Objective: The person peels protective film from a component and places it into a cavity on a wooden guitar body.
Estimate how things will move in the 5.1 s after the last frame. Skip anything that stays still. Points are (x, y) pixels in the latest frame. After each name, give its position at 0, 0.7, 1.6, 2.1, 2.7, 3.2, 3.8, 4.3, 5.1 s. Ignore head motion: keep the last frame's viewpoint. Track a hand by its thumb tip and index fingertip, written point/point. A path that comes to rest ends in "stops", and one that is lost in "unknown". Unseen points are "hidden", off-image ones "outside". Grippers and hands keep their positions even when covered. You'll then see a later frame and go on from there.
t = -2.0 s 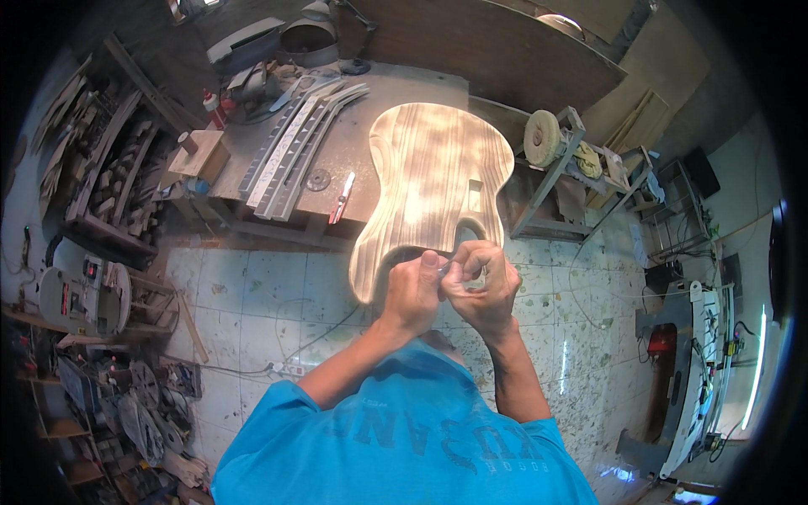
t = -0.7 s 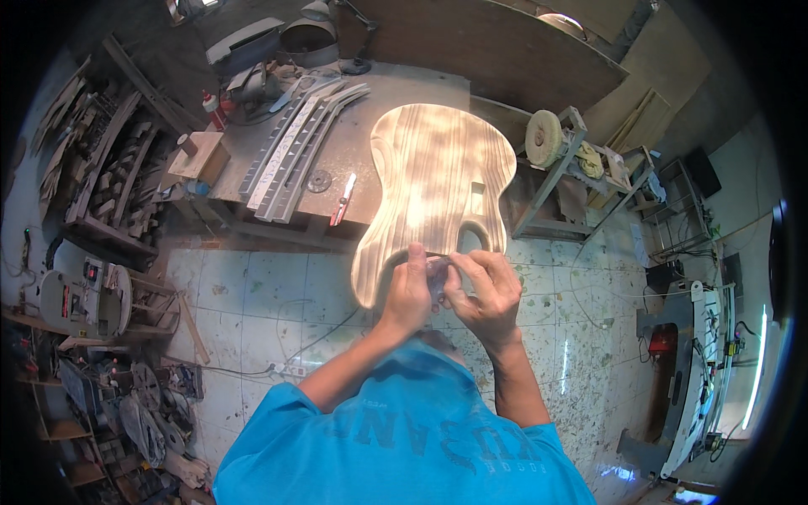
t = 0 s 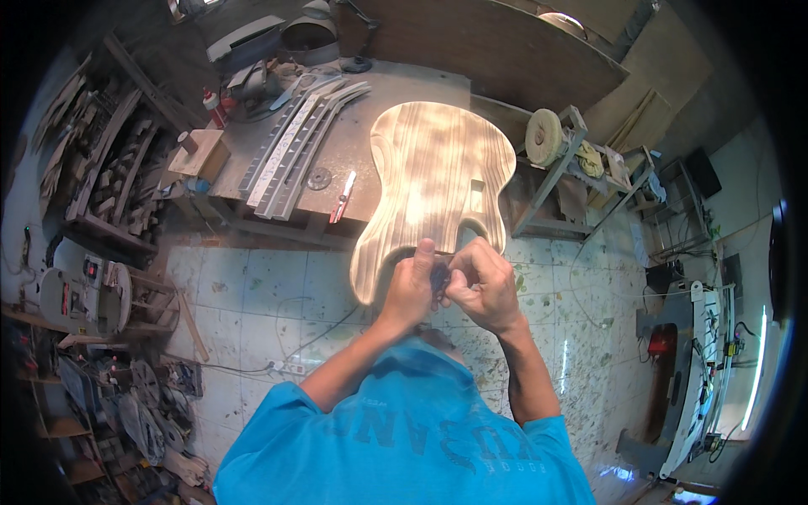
shiny chrome neck plate: (439, 275) (431, 264) (434, 268) (432, 270) (428, 261) (422, 272) (349, 230) (353, 269) (376, 409)
left hand: (419, 238)/(451, 283) (400, 229)/(448, 261) (409, 235)/(448, 272) (413, 226)/(450, 265) (398, 230)/(437, 255) (415, 241)/(425, 252) (317, 209)/(341, 214) (322, 246)/(348, 251) (354, 418)/(366, 410)
right hand: (455, 275)/(459, 269) (448, 281)/(468, 270) (445, 286)/(441, 273) (454, 278)/(451, 274) (449, 269)/(464, 269) (427, 264)/(434, 274) (448, 267)/(456, 276) (363, 248)/(367, 244) (361, 393)/(367, 383)

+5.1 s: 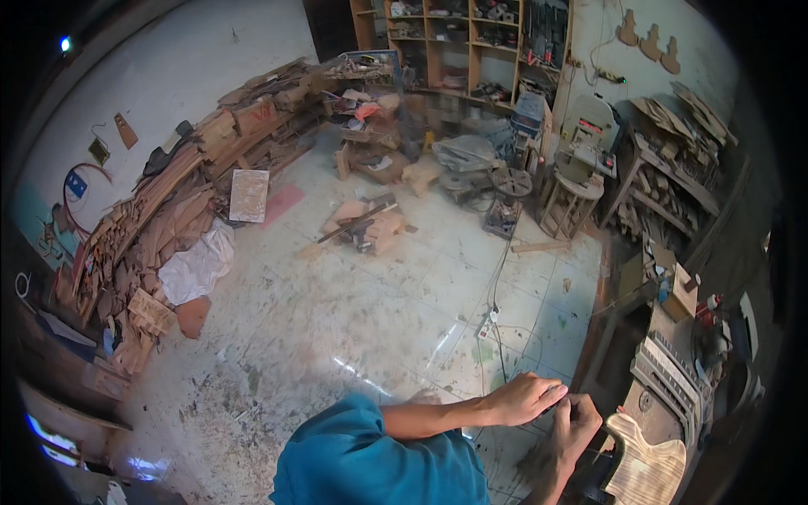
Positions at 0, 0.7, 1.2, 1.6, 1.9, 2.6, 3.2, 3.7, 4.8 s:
shiny chrome neck plate: (553, 407) (446, 363) (426, 327) (427, 320) (448, 339) (451, 362) (460, 357) (455, 351) (462, 330)
left hand: (563, 388)/(545, 398) (452, 350)/(441, 362) (435, 310)/(442, 320) (423, 315)/(441, 313) (445, 315)/(458, 330) (453, 347)/(469, 360) (456, 349)/(463, 361) (455, 340)/(463, 352) (454, 314)/(466, 336)
right hand: (561, 399)/(566, 406) (459, 367)/(463, 368) (491, 370)/(485, 363) (462, 365)/(473, 358) (461, 359)/(467, 366) (460, 361)/(465, 366) (486, 373)/(488, 378) (463, 342)/(483, 357) (480, 351)/(475, 356)

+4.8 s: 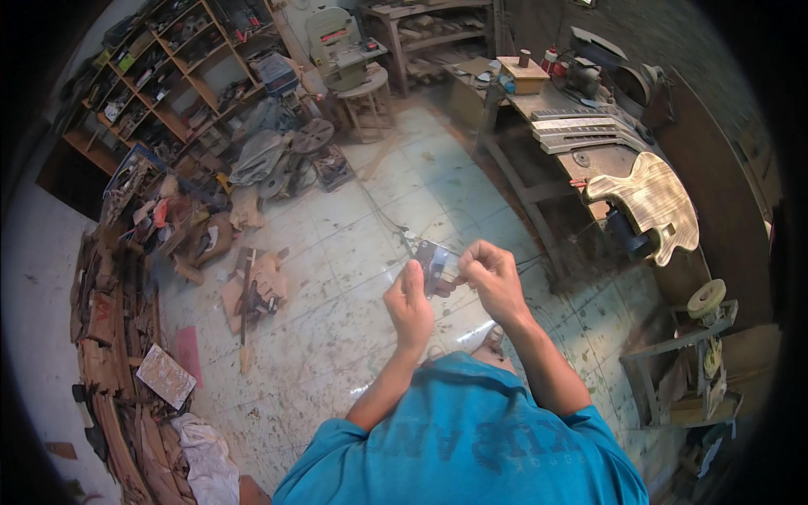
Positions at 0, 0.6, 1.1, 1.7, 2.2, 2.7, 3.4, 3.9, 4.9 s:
shiny chrome neck plate: (431, 265) (426, 265) (440, 272) (447, 270) (450, 288) (415, 288) (446, 283) (445, 297) (448, 314)
left hand: (412, 262)/(437, 265) (401, 255)/(432, 260) (419, 262)/(445, 265) (431, 270)/(447, 277) (443, 270)/(462, 282) (405, 265)/(428, 274) (438, 271)/(452, 269) (440, 279)/(450, 286) (441, 292)/(460, 307)
right hand: (462, 261)/(463, 268) (474, 269)/(473, 274) (468, 258)/(469, 258) (463, 261)/(475, 272) (454, 283)/(466, 294) (506, 263)/(515, 272) (452, 283)/(469, 282) (482, 267)/(492, 264) (530, 243)/(526, 237)

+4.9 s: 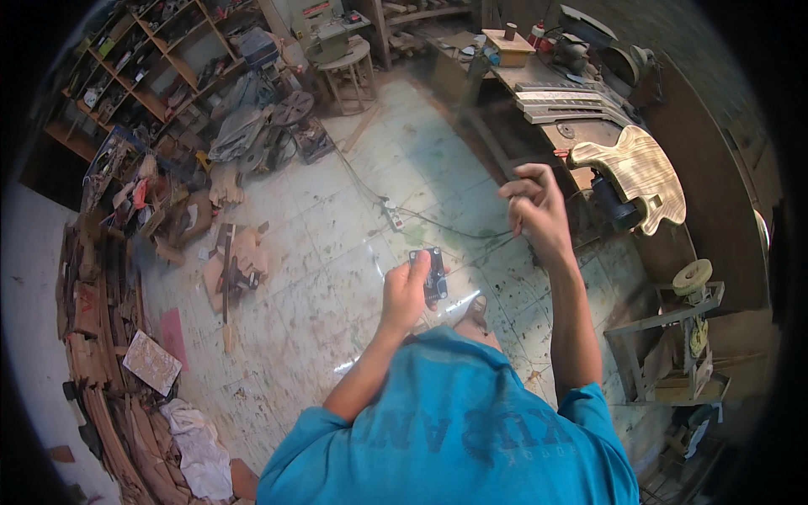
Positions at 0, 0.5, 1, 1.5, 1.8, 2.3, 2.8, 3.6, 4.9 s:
shiny chrome neck plate: (431, 274) (439, 262) (448, 240) (493, 220) (492, 200) (497, 196) (489, 201) (474, 204) (464, 211)
left hand: (423, 251)/(443, 268) (433, 239)/(432, 269) (437, 213)/(449, 243) (488, 192)/(490, 226) (490, 176)/(488, 211) (496, 176)/(491, 200) (486, 177)/(480, 209) (482, 195)/(475, 209) (454, 196)/(468, 213)
right hand: (516, 201)/(510, 196) (459, 277)/(466, 269) (483, 259)/(481, 245) (512, 238)/(507, 225) (526, 221)/(527, 210) (503, 206)/(505, 212) (507, 210)/(503, 217) (488, 212)/(491, 216) (509, 214)/(508, 205)

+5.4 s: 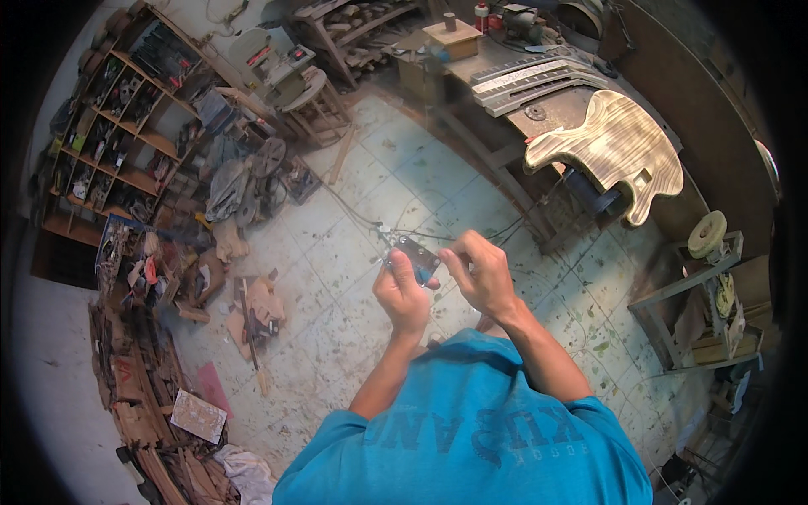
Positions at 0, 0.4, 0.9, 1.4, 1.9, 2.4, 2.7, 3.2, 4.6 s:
shiny chrome neck plate: (417, 260) (423, 222) (463, 214) (492, 183) (528, 160) (571, 171) (603, 180) stops
left hand: (396, 251)/(424, 259) (397, 212)/(428, 219) (438, 198)/(465, 204) (477, 170)/(495, 163) (508, 138)/(533, 143) (511, 122)/(542, 139) (551, 145)/(556, 147) (577, 175)/(593, 155) (585, 178)/(607, 151)
right hand: (442, 255)/(454, 256) (500, 234)/(507, 234) (510, 236)/(519, 234) (532, 229)/(537, 216) (557, 173)/(545, 168) (588, 170)/(580, 168) (611, 164)/(606, 163) (613, 176)/(615, 161) (606, 194)/(621, 174)

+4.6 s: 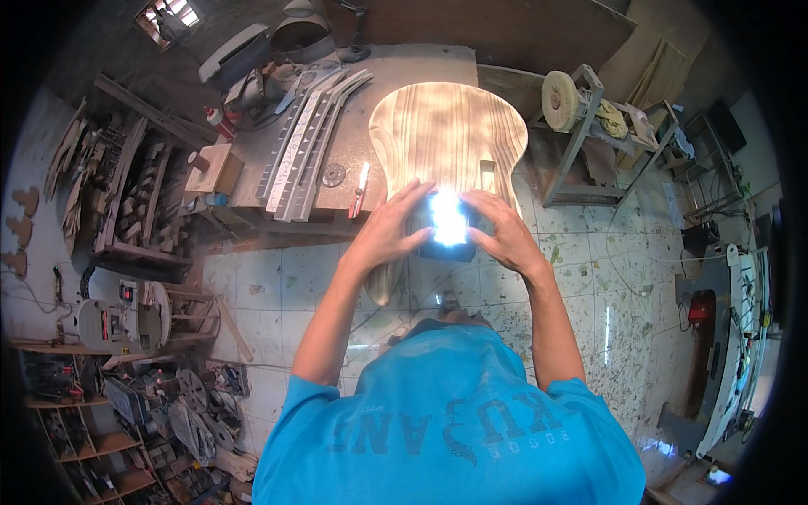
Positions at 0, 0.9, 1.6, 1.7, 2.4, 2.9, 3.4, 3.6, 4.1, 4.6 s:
left hand: (434, 237)/(430, 182) (435, 234)/(432, 189) (434, 234)/(431, 187) (434, 234)/(431, 187) (434, 234)/(429, 187) (434, 233)/(431, 184) (434, 233)/(430, 183) (434, 232)/(431, 183) (434, 232)/(431, 185) (372, 198)/(360, 170)
right hand: (466, 233)/(463, 196) (466, 232)/(463, 199) (465, 233)/(467, 185) (464, 233)/(467, 185) (466, 237)/(465, 189) (466, 238)/(466, 190) (465, 237)/(466, 192) (465, 236)/(466, 192) (465, 237)/(466, 193) (540, 211)/(546, 191)

